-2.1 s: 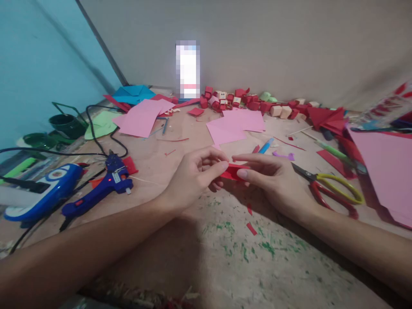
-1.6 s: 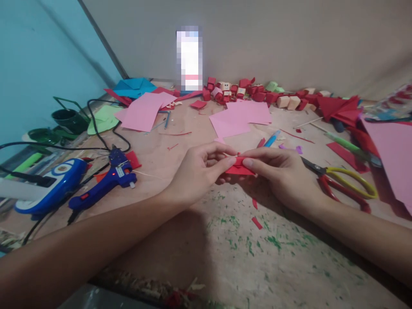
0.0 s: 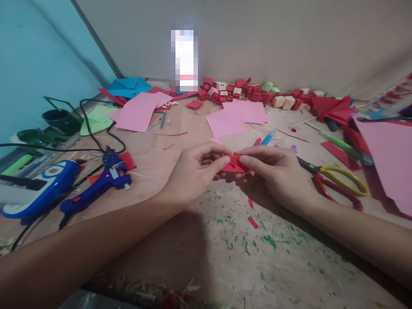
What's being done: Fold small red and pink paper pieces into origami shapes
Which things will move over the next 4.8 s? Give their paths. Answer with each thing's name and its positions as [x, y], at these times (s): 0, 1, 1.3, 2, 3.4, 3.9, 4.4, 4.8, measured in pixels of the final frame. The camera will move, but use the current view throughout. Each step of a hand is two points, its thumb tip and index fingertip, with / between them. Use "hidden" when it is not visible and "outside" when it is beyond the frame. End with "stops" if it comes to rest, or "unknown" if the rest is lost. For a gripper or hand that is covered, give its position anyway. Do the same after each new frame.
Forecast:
left hand: [234, 159]/[234, 157] [226, 158]/[228, 158] [224, 153]/[227, 161] [231, 157]/[231, 168] [232, 156]/[234, 164] [235, 161]/[235, 170] [234, 162]/[232, 173] [236, 165]/[236, 175]
right hand: [239, 156]/[234, 156] [240, 156]/[235, 156] [240, 156]/[236, 157] [239, 155]/[235, 158] [237, 156]/[237, 166] [235, 159]/[234, 170] [237, 157]/[235, 164] [240, 155]/[238, 164]

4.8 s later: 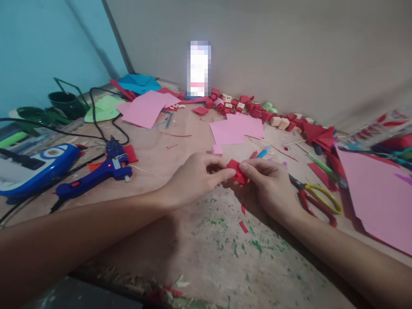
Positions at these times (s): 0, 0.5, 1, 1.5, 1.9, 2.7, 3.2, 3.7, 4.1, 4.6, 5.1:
left hand: [236, 171]/[234, 181] [235, 177]/[230, 188] [227, 160]/[226, 173] [226, 159]/[225, 171] [230, 161]/[228, 175] [226, 161]/[222, 175] [225, 155]/[228, 165] [232, 163]/[230, 167] [232, 170]/[231, 173] [228, 166]/[231, 166] [229, 166]/[231, 162]
right hand: [240, 163]/[237, 171] [236, 168]/[234, 177] [233, 168]/[229, 176] [234, 165]/[231, 173] [240, 162]/[237, 161] [235, 167]/[233, 165] [232, 171]/[228, 167] [235, 169]/[228, 170] [236, 169]/[230, 170] [238, 169]/[232, 167] [236, 169]/[231, 162]

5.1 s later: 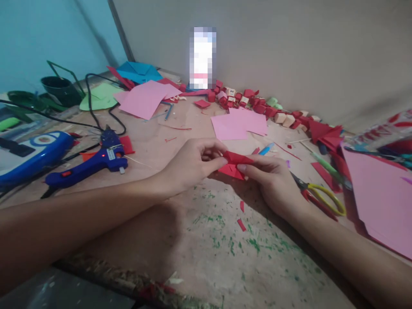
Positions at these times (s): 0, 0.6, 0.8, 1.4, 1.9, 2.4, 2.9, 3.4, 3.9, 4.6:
folded red origami paper: [234, 165] [235, 174] [234, 170] [236, 168] [234, 170] [233, 170] [238, 165] [233, 163] [233, 165] [233, 169]
left hand: [229, 163]/[231, 159] [234, 164]/[234, 163] [231, 162]/[233, 160] [230, 167]/[241, 164] [233, 164]/[234, 166] [231, 162]/[230, 167] [237, 165]/[240, 164] [231, 158]/[226, 161] [229, 163]/[232, 162] [233, 163]/[233, 163]
right hand: [236, 166]/[231, 159] [237, 167]/[234, 162] [237, 167]/[232, 161] [239, 165]/[235, 159] [234, 166]/[231, 167] [234, 164]/[232, 172] [243, 156]/[239, 156] [232, 167]/[230, 149] [236, 163]/[233, 164] [238, 167]/[233, 162]

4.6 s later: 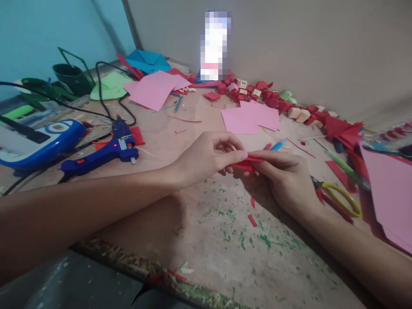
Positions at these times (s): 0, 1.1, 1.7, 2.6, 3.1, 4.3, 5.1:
folded red origami paper: [247, 163] [242, 168] [248, 156] [247, 158] [252, 156] [244, 152] [243, 149]
left hand: [248, 156]/[247, 156] [246, 160]/[246, 165] [245, 163]/[256, 143] [239, 145]/[237, 137] [246, 155]/[245, 153] [239, 149]/[238, 154] [248, 151]/[247, 154]
right hand: [252, 161]/[246, 156] [242, 162]/[241, 164] [252, 155]/[251, 154] [246, 160]/[245, 165] [248, 159]/[244, 164] [255, 153]/[258, 146] [252, 154]/[247, 149]

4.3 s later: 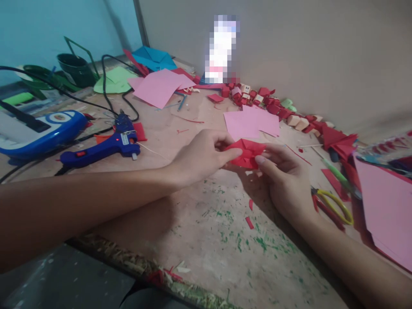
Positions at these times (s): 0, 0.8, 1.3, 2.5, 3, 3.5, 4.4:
folded red origami paper: [246, 154] [245, 152] [246, 155] [246, 167] [243, 168] [248, 169] [245, 166]
left hand: [241, 151]/[239, 157] [250, 154]/[248, 156] [250, 158]/[249, 161] [245, 153]/[246, 152] [244, 158]/[252, 155] [250, 164]/[252, 162] [248, 154]/[244, 164]
right hand: [256, 157]/[259, 150] [253, 158]/[249, 153] [253, 158]/[253, 158] [258, 157]/[253, 158] [251, 160]/[250, 161] [257, 162]/[253, 157] [253, 160]/[252, 166]

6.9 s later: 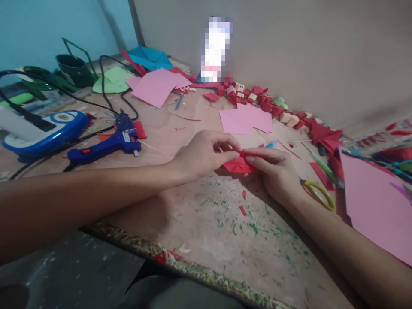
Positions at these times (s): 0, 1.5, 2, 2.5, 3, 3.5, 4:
folded red origami paper: [239, 163] [239, 162] [240, 155] [243, 151] [257, 139] [246, 152] [245, 153]
left hand: [239, 154]/[242, 154] [239, 154]/[239, 157] [235, 140]/[232, 148] [233, 137]/[228, 145] [241, 139]/[236, 145] [242, 168]/[239, 157] [239, 160]/[242, 154]
right hand: [246, 157]/[243, 151] [241, 157]/[241, 160] [249, 150]/[249, 154] [256, 145]/[258, 153] [273, 139]/[264, 151] [240, 157]/[243, 170] [242, 154]/[241, 169]

